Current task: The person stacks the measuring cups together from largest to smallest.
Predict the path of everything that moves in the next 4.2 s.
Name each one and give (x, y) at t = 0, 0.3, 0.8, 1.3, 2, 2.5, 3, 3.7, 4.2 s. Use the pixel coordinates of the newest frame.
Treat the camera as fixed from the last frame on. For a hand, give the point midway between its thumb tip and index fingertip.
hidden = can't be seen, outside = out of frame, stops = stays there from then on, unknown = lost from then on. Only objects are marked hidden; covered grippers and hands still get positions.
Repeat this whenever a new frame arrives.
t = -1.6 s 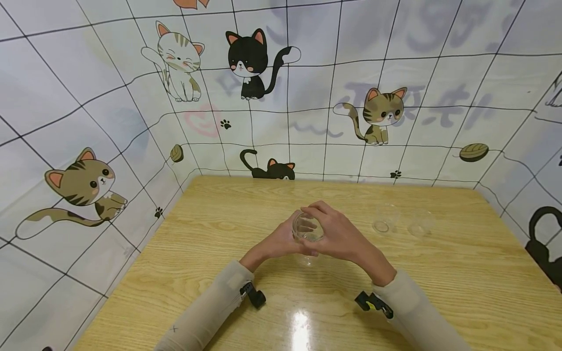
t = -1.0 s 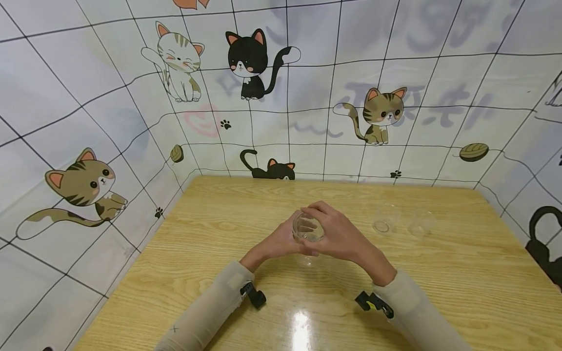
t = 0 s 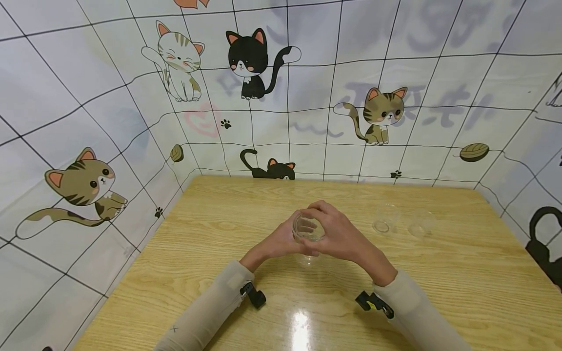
right hand: (304, 228) (304, 228) (304, 228) (304, 228) (310, 240) (313, 245) (312, 246) (313, 251) (313, 251)

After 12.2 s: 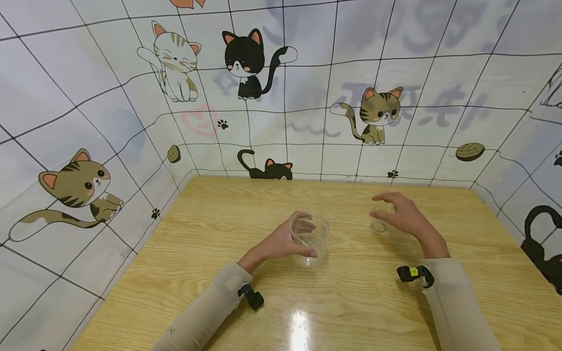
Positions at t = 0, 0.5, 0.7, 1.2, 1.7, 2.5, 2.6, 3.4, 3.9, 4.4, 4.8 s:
small clear measuring cup: (380, 220) (380, 220) (380, 218) (380, 218) (382, 218) (380, 218) (379, 219) (375, 221) (372, 223) (370, 223) (366, 225)
right hand: (375, 206) (374, 209) (374, 209) (376, 211) (376, 211) (375, 212) (375, 212) (371, 215) (369, 218) (365, 220) (362, 221)

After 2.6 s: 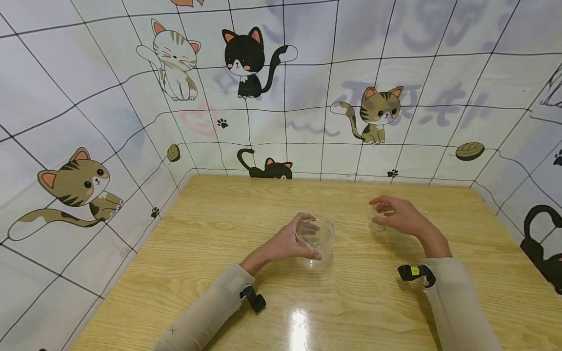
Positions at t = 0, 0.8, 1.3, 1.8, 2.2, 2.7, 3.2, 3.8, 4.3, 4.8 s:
small clear measuring cup: (379, 218) (375, 220) (372, 222) (370, 223) (366, 224) (365, 225) (362, 227) (359, 227) stops
right hand: (374, 212) (371, 214) (368, 217) (365, 219) (362, 220) (359, 222) (356, 223) (354, 224) stops

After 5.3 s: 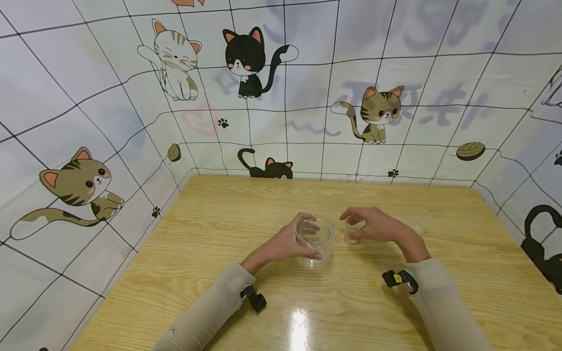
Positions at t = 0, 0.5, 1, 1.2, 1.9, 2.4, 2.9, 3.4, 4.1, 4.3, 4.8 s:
small clear measuring cup: (353, 230) (351, 230) (350, 228) (350, 226) (352, 219) (352, 214) (353, 211) (353, 210) stops
right hand: (349, 228) (347, 227) (345, 225) (345, 224) (345, 218) (345, 213) (346, 212) (346, 210) (344, 207) stops

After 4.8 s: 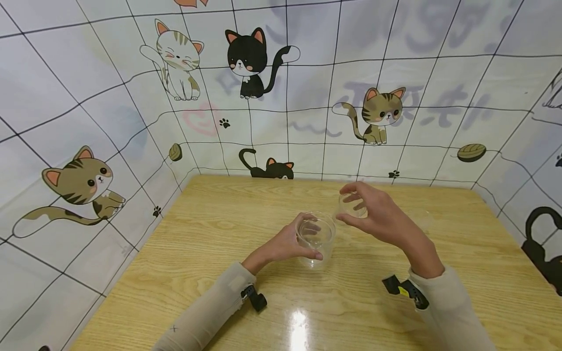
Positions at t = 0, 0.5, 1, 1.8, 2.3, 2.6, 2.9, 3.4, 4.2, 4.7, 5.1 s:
small clear measuring cup: (350, 208) (348, 208) (347, 209) (344, 212) (340, 215) (339, 215) (339, 216) (337, 217) (331, 220) (329, 222) (329, 224)
right hand: (343, 206) (343, 211) (346, 221) (337, 219) (334, 219) (334, 219) (334, 218) (335, 222) (325, 222) (327, 228) (326, 230)

